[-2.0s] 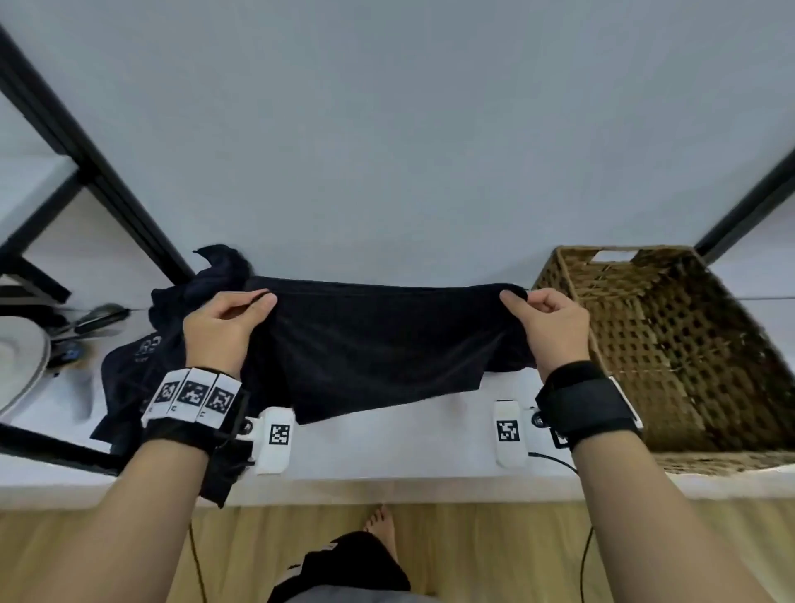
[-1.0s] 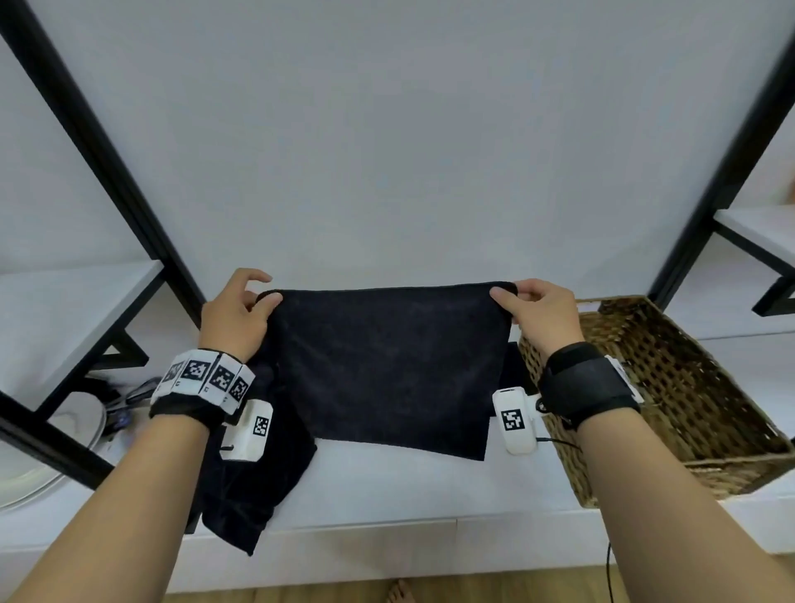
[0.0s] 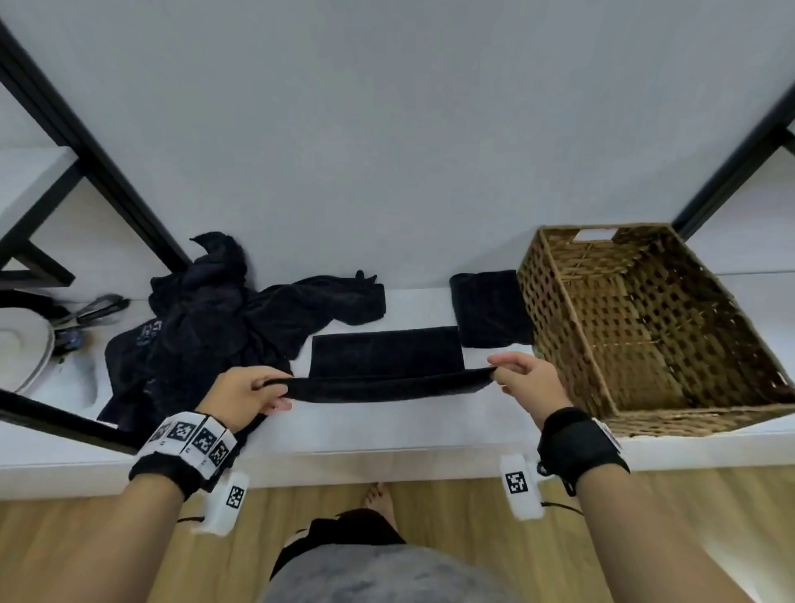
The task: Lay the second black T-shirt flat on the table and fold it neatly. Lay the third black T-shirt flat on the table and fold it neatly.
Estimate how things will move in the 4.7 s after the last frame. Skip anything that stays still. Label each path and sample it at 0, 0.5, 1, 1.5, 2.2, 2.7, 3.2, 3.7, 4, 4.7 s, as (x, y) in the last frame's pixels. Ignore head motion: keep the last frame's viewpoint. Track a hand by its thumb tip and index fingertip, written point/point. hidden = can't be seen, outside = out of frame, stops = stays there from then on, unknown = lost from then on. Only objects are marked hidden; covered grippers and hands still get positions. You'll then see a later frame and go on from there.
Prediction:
black towel-like cloth: (386, 369) (386, 394) (387, 384) (388, 393) (369, 391) (374, 398) (398, 404) (500, 399) (499, 390) (515, 407)
left hand: (279, 389)/(290, 382) (299, 398)/(304, 402) (311, 341)/(316, 337) (323, 389)/(306, 391) (365, 367)/(355, 352) (363, 364)/(359, 365) (384, 373)/(373, 378) (483, 388)/(471, 383) (488, 381)/(472, 378) (346, 318)/(344, 288)
right hand: (493, 375)/(488, 362) (469, 386)/(469, 379) (458, 336)/(460, 332) (446, 386)/(469, 381) (380, 398)/(391, 395) (404, 377)/(403, 391) (411, 379)/(425, 380) (530, 385)/(534, 369) (509, 394)/(506, 382) (409, 352)/(406, 346)

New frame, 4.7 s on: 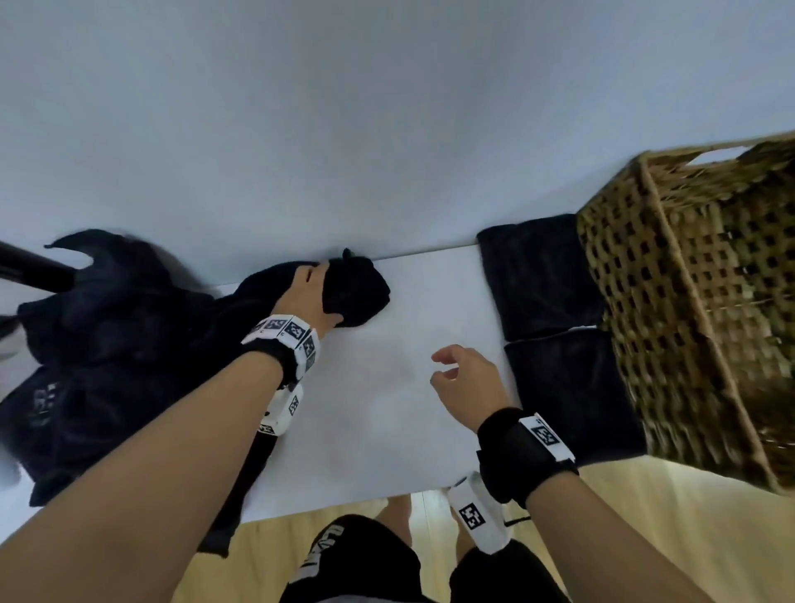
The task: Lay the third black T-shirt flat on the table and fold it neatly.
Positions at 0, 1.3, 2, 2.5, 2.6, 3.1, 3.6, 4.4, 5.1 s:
black towel-like cloth with logo: (298, 292) hidden outside (408, 572) (397, 556) (313, 434) (254, 378) (321, 397) (364, 400)
right hand: (438, 372)/(432, 359) (574, 448)/(626, 353) unknown

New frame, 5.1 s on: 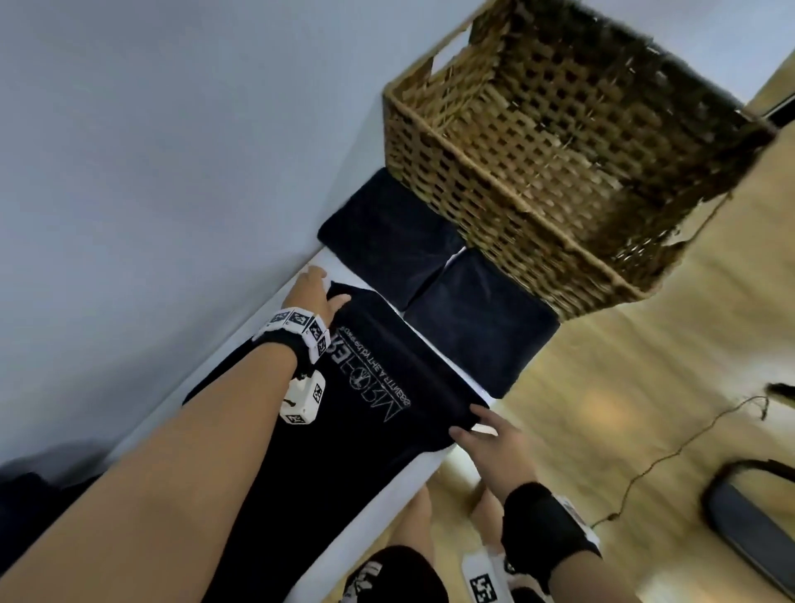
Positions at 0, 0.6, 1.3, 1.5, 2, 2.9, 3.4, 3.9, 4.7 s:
black towel-like cloth with logo: (317, 454) (298, 459) (241, 515) (234, 511) (234, 583) (271, 583) (281, 547) (331, 444) (345, 416)
left hand: (344, 296)/(325, 281) (290, 315)/(284, 313) outside outside outside outside (83, 553)/(94, 534) (275, 330)/(262, 314) (341, 291)/(333, 288)
right hand: (451, 426)/(466, 407) (448, 444)/(447, 416) (287, 598)/outside outside outside outside (250, 521)/(226, 552) (442, 399)/(429, 408) (458, 397)/(465, 403)

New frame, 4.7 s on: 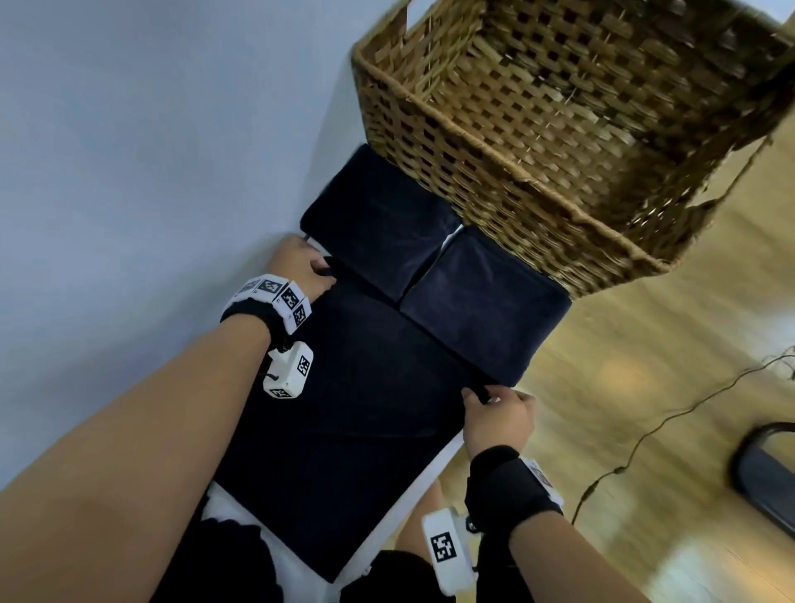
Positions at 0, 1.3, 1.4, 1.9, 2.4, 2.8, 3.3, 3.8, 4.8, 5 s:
black towel-like cloth with logo: (345, 416) hidden hidden hidden outside outside (333, 560) (305, 477) (314, 444) (313, 460)
left hand: (331, 284)/(322, 281) outside unknown
right hand: (464, 386)/(472, 393) (489, 333)/(492, 346) (527, 306)/(520, 323) unknown

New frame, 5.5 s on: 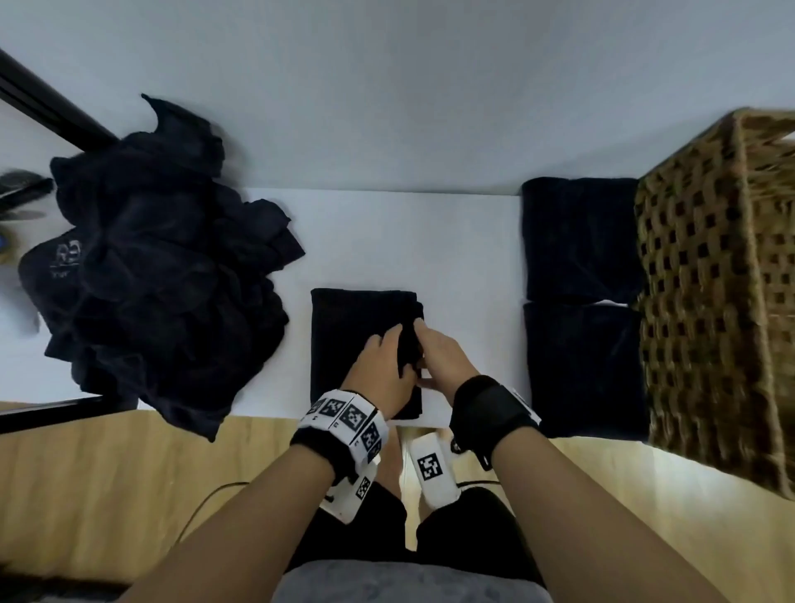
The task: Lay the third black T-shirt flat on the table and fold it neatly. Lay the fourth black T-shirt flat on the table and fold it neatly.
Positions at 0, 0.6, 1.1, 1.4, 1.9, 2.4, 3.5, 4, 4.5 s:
black towel-like cloth with logo: (360, 342) (368, 353) (484, 308) (594, 233) (590, 231) (595, 237) stops
left hand: (409, 362)/(403, 324) (340, 360)/(310, 356) (457, 299)/(455, 295) (561, 240)/(539, 210) (560, 256)/(545, 212) (240, 270)/(245, 257) unknown
right hand: (411, 323)/(398, 341) (391, 350)/(412, 343) (520, 292)/(528, 284) (637, 226)/(673, 192) (588, 258)/(615, 218) (363, 249)/(372, 215) (137, 203)/(114, 167) (343, 446)/(467, 306) (480, 587)/(494, 562)

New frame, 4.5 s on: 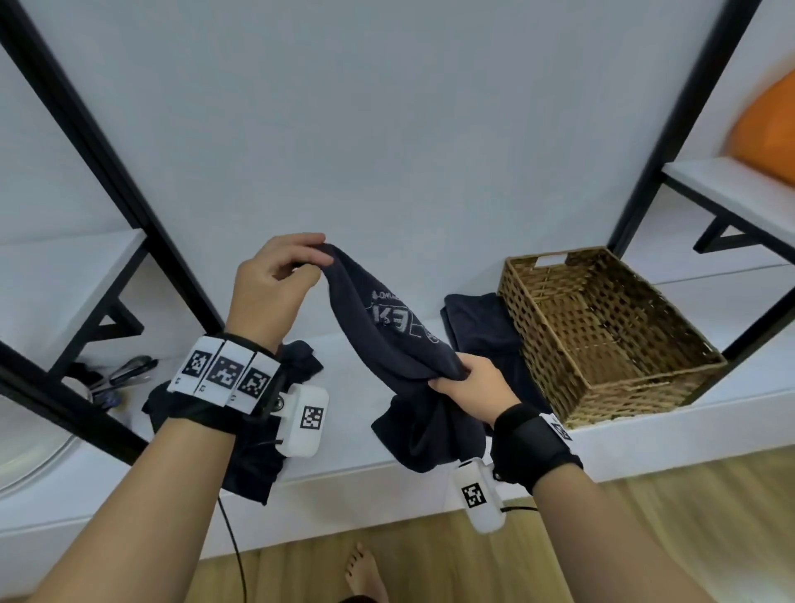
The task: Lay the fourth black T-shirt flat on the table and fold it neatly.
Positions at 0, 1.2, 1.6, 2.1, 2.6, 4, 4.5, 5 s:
black towel-like cloth with logo: (407, 361) (415, 475) (377, 417) (373, 384) (386, 391) (386, 396) (384, 384) (384, 381)
left hand: (318, 268)/(332, 261) (312, 401)/(313, 390) (298, 372)/(298, 359) (308, 345)/(322, 335) (331, 364)/(333, 343) (353, 428)/(351, 387) (353, 398)/(346, 364) (352, 391)/(342, 373)
right hand: (430, 384)/(434, 380) (447, 455)/(458, 442) (441, 416)/(457, 401) (430, 354)/(427, 334) (442, 343)/(441, 340) (410, 435)/(415, 393) (413, 401)/(413, 362) (443, 438)/(454, 435)

